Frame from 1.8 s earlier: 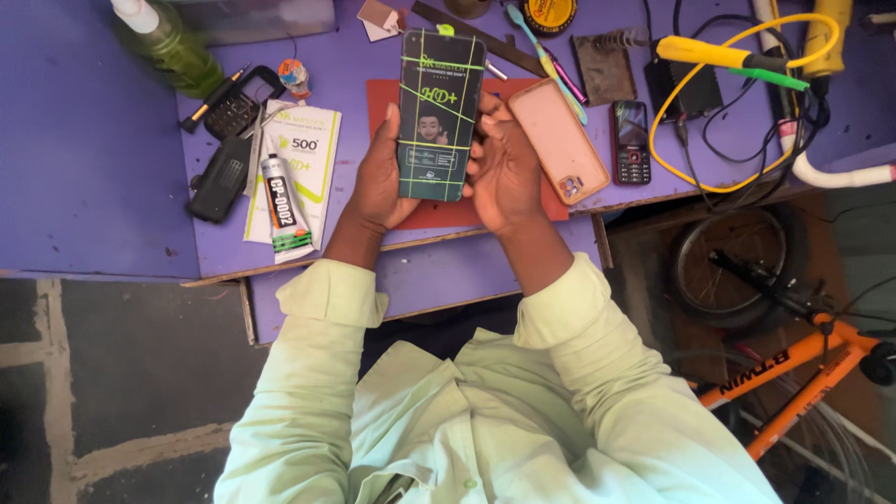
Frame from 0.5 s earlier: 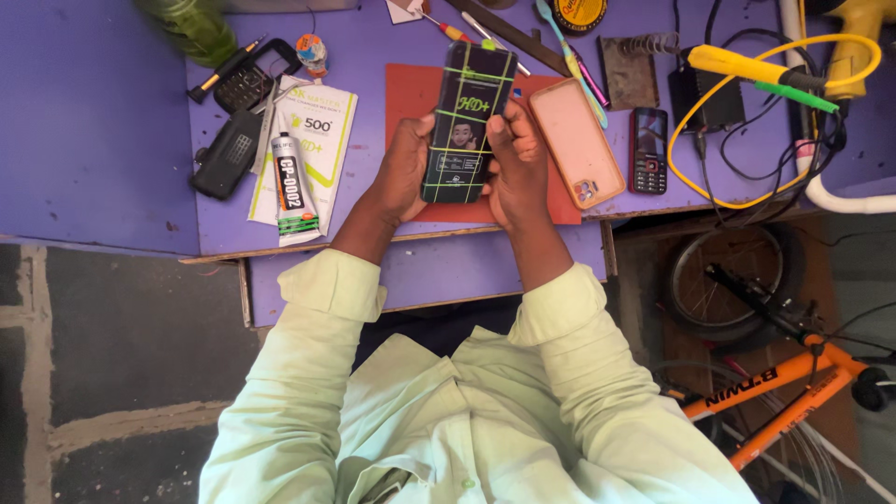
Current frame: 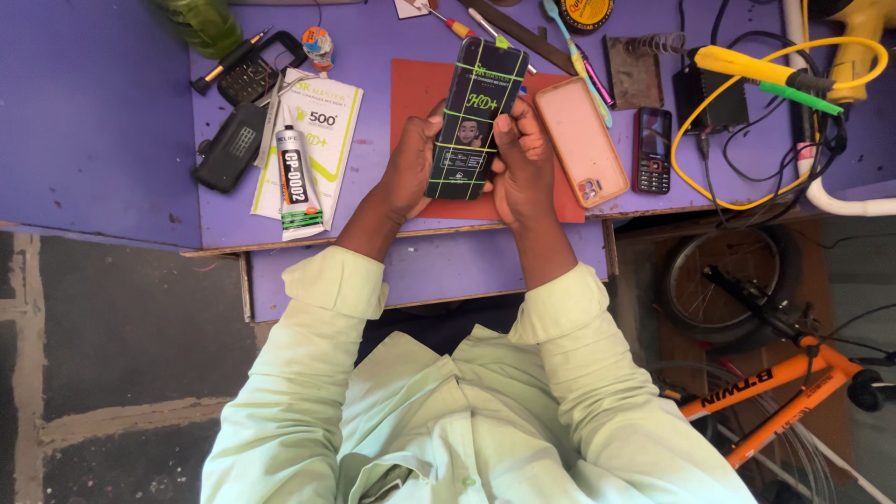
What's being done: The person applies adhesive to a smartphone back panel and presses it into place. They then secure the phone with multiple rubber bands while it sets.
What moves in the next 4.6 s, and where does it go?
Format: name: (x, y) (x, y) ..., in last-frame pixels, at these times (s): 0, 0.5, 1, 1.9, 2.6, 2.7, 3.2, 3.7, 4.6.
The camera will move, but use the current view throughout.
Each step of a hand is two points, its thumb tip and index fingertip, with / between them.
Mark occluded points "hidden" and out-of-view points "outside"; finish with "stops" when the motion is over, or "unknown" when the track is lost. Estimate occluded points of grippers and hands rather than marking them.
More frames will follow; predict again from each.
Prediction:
smartphone wrapped in green rubber bands: (476, 119) (471, 117) (467, 115) (460, 115) (453, 116) (425, 105) (382, 95) (402, 76) (467, 293)
peach phone case: (581, 143) (581, 143) (581, 143) (581, 143) (581, 143) (581, 143) (557, 145) (497, 149) (497, 149)
red and black keypad phone: (652, 150) (652, 150) (652, 150) (652, 150) (652, 150) (652, 150) (652, 150) (652, 150) (628, 149)
left hand: (432, 108)/(480, 105) (421, 96)/(479, 103) (423, 110)/(468, 92) (416, 102)/(482, 111) (406, 93)/(477, 104) (373, 86)/(454, 89) (343, 88)/(404, 82) (399, 109)/(403, 82) (476, 311)/(479, 280)
right hand: (502, 116)/(491, 102) (499, 117)/(487, 100) (509, 117)/(490, 103) (510, 113)/(495, 109) (571, 95)/(546, 83) (592, 146)/(595, 134) (614, 194)/(614, 183) (540, 244)/(543, 233) (595, 169)/(658, 147)

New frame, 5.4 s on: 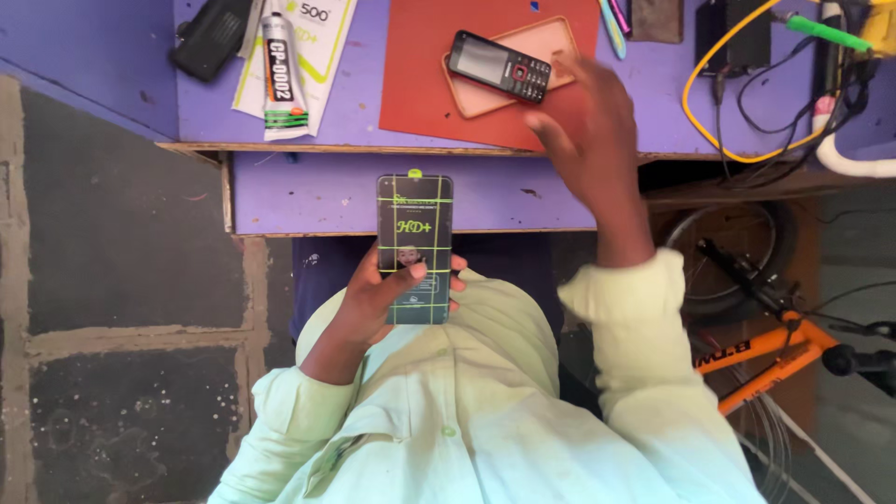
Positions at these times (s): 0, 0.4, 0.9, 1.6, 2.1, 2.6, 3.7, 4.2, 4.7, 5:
smartphone wrapped in green rubber bands: (414, 249) (437, 251) (435, 205) (520, 55) (575, 126) (586, 115) (516, 139) (494, 185) (499, 194) (501, 199)
peach phone case: (515, 64) (515, 64) (515, 64) (515, 64) (515, 64) (544, 83) (514, 132) (499, 179) (508, 181) (511, 183)
red and black keypad phone: (498, 67) (498, 67) (503, 82) (626, 101) stops
left hand: (422, 268)/(435, 241) (442, 269)/(454, 242) (451, 224)/(458, 199) (527, 67)/(527, 54) (525, 37)/(504, 30) (521, 67)/(515, 51) (513, 149)/(520, 129) (477, 122)/(488, 127) (486, 138)/(484, 145) (492, 155)/(489, 152)
right hand: (527, 123)/(561, 73) (540, 247)/(551, 238) (487, 104)/(509, 31) (578, 97)/(585, 78) (595, 131)/(570, 118) (596, 119)/(611, 91) (531, 155)/(570, 114) (505, 203)/(528, 156) (510, 208)/(533, 164) (510, 214)/(530, 169)

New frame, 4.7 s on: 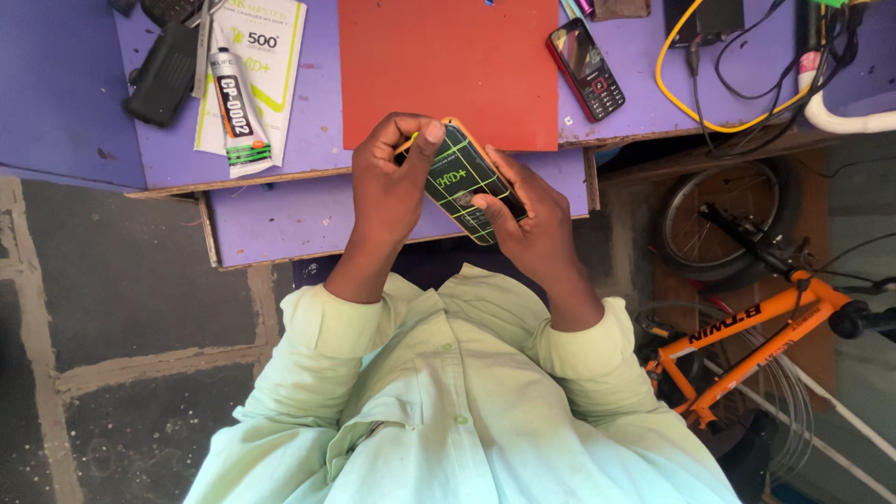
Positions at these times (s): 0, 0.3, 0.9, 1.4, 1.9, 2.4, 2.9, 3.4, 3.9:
smartphone wrapped in green rubber bands: (461, 182) (463, 187) (474, 196) (444, 196) (445, 198) (431, 197) (431, 214) (413, 197) (383, 187)
peach phone case: (466, 168) (470, 170) (475, 181) (445, 182) (445, 187) (432, 184) (432, 205) (410, 196) (385, 185)
left hand: (438, 126)/(440, 132) (448, 143)/(446, 139) (461, 191)/(461, 170) (422, 186)/(414, 172) (425, 198)/(416, 183) (406, 182)/(393, 168) (411, 189)/(402, 175) (420, 211)/(419, 179) (381, 212)/(410, 185)
right hand: (474, 196)/(492, 147) (475, 202)/(489, 153) (500, 194)/(499, 176) (522, 200)/(520, 172) (520, 195)/(520, 170) (505, 204)/(510, 159) (503, 209)/(502, 189) (464, 243)/(460, 226) (506, 162)/(501, 156)

